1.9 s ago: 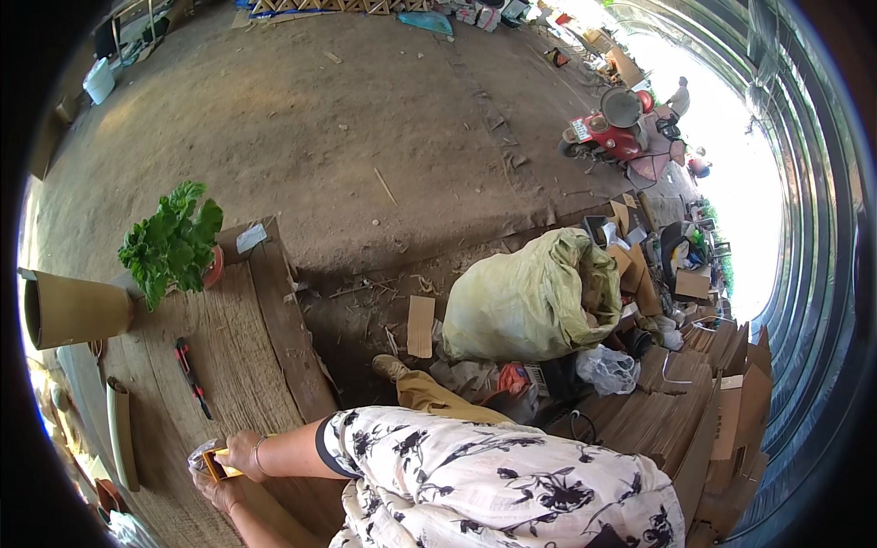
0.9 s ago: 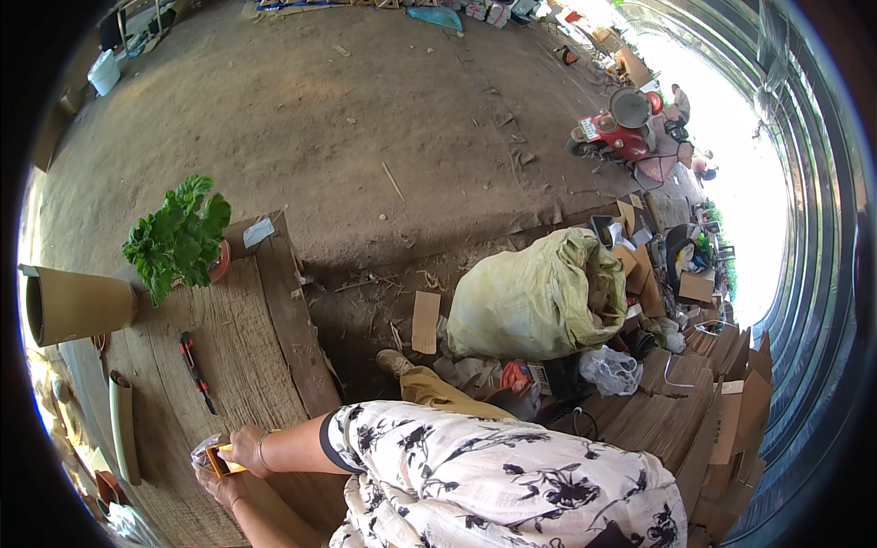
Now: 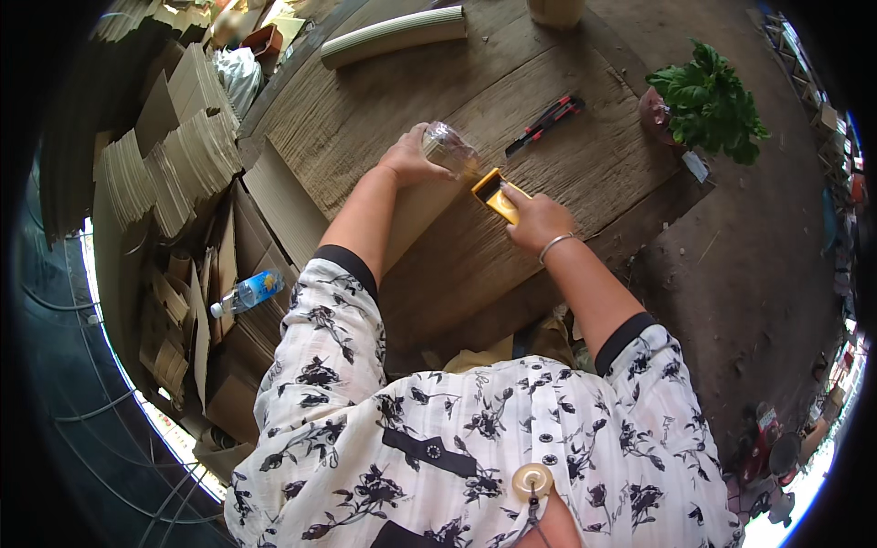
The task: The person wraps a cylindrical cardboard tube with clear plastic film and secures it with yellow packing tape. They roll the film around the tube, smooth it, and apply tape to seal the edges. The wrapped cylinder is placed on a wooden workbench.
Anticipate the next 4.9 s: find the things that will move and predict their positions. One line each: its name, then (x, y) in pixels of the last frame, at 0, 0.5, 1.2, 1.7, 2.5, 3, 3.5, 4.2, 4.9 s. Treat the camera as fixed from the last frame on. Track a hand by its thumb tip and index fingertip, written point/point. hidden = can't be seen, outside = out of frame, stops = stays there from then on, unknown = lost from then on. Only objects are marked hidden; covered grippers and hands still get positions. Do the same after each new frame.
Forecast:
corrugated cardboard tube with plastic-covered end: (415, 208) (454, 298) (436, 271) (372, 252) (456, 308) (457, 293) (406, 279) (401, 263) (406, 298)
yellow tape dispenser with tape roll: (503, 200) (543, 282) (531, 270) (464, 226) (548, 290) (569, 292) (461, 230) (473, 225) (529, 291)
left hand: (450, 178)/(425, 125) (483, 254)/(489, 216) (465, 241)/(445, 179) (442, 212)/(407, 164) (484, 263)/(487, 224) (482, 256)/(449, 197) (434, 235)/(406, 181) (426, 226)/(414, 180) (485, 268)/(456, 215)
right hand: (511, 226)/(506, 187) (552, 312)/(547, 274) (546, 300)/(538, 261) (483, 261)/(472, 216) (557, 320)/(553, 284) (583, 323)/(574, 284) (478, 261)/(466, 221) (494, 247)/(480, 217) (549, 323)/(537, 282)

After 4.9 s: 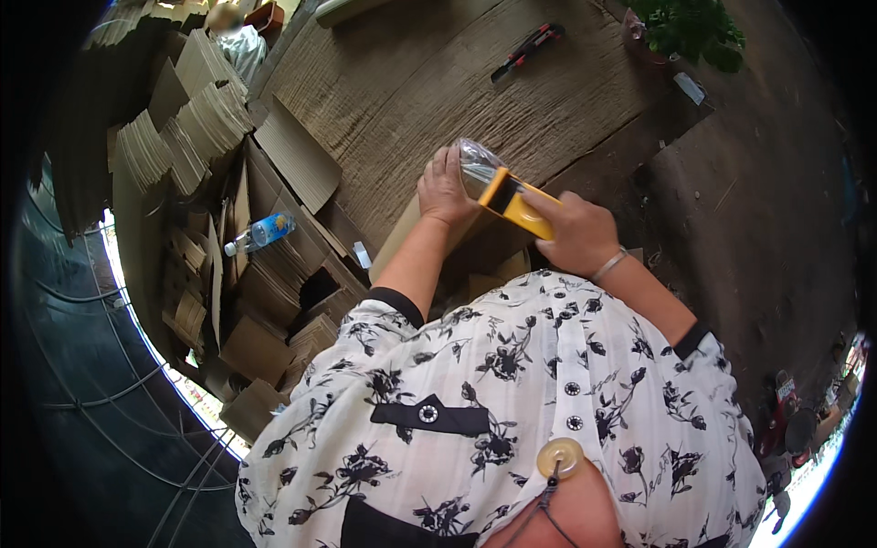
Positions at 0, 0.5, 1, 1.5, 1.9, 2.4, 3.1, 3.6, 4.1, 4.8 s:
corrugated cardboard tube with plastic-covered end: (408, 225) (409, 198) (400, 174) (398, 184) (454, 218) (499, 194) (524, 145) (530, 101) (541, 134) (513, 168)
yellow tape dispenser with tape roll: (519, 204) (474, 164) (500, 180) (513, 188) (609, 233) (602, 163) (635, 152) (606, 261) (633, 245) (641, 122)
left hand: (484, 195)/(453, 144) (421, 160)/(399, 119) (429, 152)/(402, 108) (427, 156)/(417, 112) (499, 198)/(487, 142) (546, 215)/(545, 154) (563, 182)/(570, 119) (570, 144)/(568, 84) (581, 133)/(562, 78) (522, 130)/(497, 101)
right hand: (542, 238)/(525, 194) (488, 194)/(477, 156) (516, 207)/(503, 172) (528, 200)/(524, 173) (617, 250)/(622, 208) (625, 195)/(610, 165) (640, 159)/(626, 126) (606, 270)/(604, 239) (640, 249)/(636, 206) (588, 154)/(608, 121)

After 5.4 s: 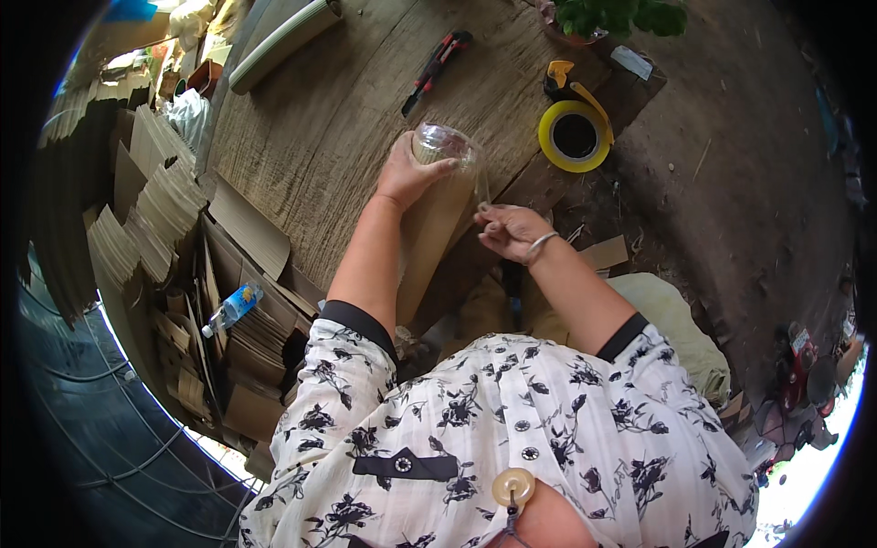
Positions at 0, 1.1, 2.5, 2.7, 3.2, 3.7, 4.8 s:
corrugated cardboard tube with plastic-covered end: (433, 219) (391, 200) stops
yellow tape dispenser with tape roll: (573, 126) (568, 120) (677, 465) (674, 489) (687, 505) (713, 504) (721, 504)
left hand: (455, 165)/(423, 133) (389, 230)/(361, 192) (621, 493)/(742, 436) (645, 507)/(738, 489) (664, 521)/(700, 547) unknown
right hand: (483, 206)/(480, 207) (580, 125)/(600, 109) (620, 453)/(705, 460) (634, 457)/(699, 508) (660, 484)/(705, 526) (702, 497)/(719, 534) (707, 498)/(728, 509)

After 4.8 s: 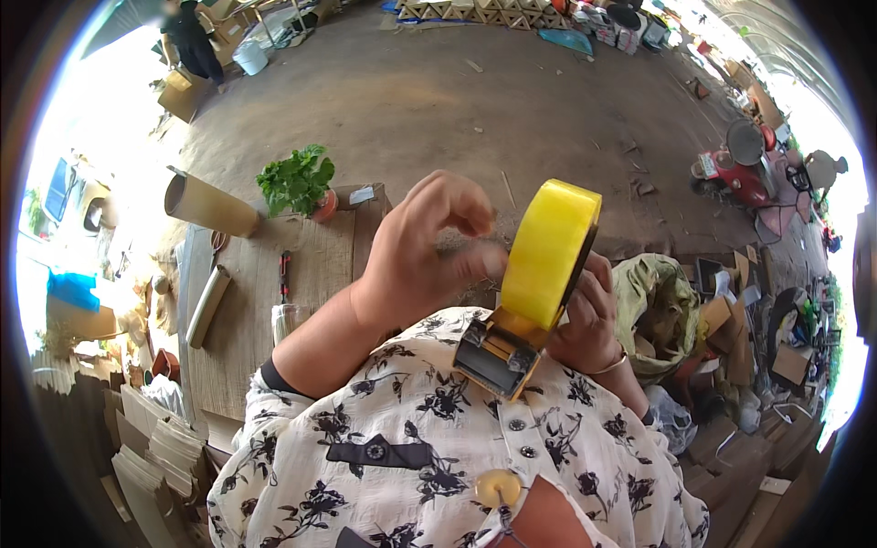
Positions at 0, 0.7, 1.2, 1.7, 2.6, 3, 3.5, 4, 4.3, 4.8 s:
yellow tape dispenser with tape roll: (540, 281) (548, 273) (553, 289) (564, 287) (555, 280) (551, 282) (547, 281) stops
left hand: (509, 264)/(495, 241) (537, 226)/(545, 227) (538, 350)/(524, 327) (541, 350)/(527, 344) (547, 340)/(538, 335) (544, 341)/(543, 341) (548, 341)/(548, 291) (540, 361)/(561, 238) (538, 350)/(555, 269) (547, 351)/(557, 322)
right hand: (543, 297)/(544, 272) (567, 289)/(565, 281) (574, 298)/(571, 295) (578, 301)/(578, 294) (573, 301)/(568, 288) stops

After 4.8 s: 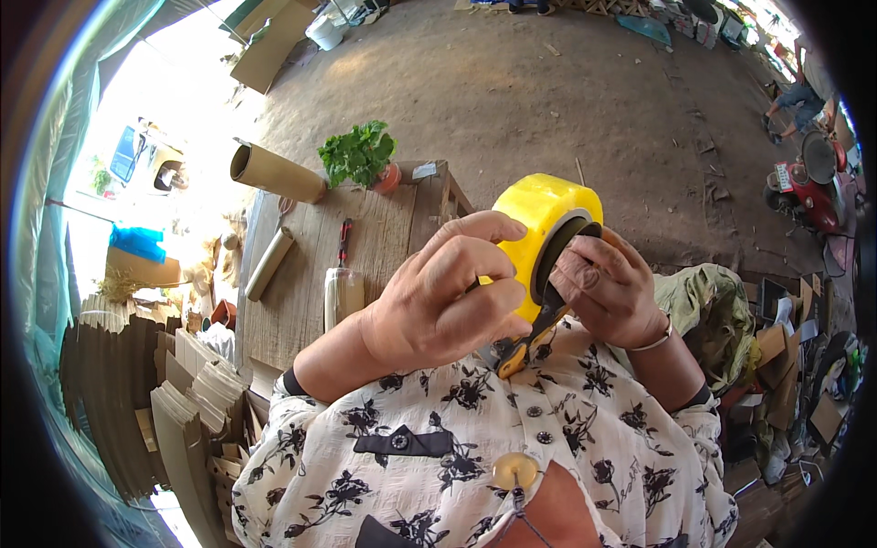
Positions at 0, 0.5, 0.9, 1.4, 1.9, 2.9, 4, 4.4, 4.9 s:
left hand: (520, 327)/(514, 295) (514, 333)/(505, 315) (524, 326)/(505, 308) (525, 334)/(497, 304) (517, 322)/(494, 306) (505, 322)/(474, 302) (507, 321)/(473, 302) (503, 335)/(478, 316) (506, 330)/(478, 313)

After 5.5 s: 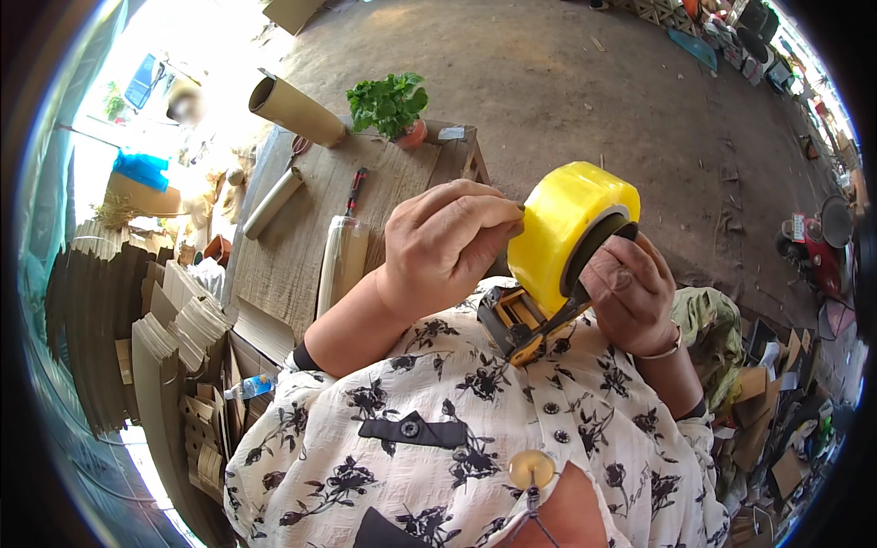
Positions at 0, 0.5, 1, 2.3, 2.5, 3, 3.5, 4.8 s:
yellow tape dispenser with tape roll: (565, 252) (564, 253) (584, 248) (685, 257) (681, 260) (678, 308) (652, 287) (647, 294)
left hand: (515, 222)/(512, 211) (517, 233)/(513, 230) (539, 222)/(534, 199) (673, 214)/(693, 204) (671, 218)/(692, 208) (676, 284)/(689, 236) (638, 301)/(647, 288) (641, 303)/(648, 275)
right hand: (594, 277)/(587, 266) (591, 278)/(584, 268) (600, 280)/(599, 266) (674, 298)/(685, 277) (669, 301)/(681, 280) (672, 347)/(679, 330) (648, 327)/(654, 308) (668, 256)/(669, 238)

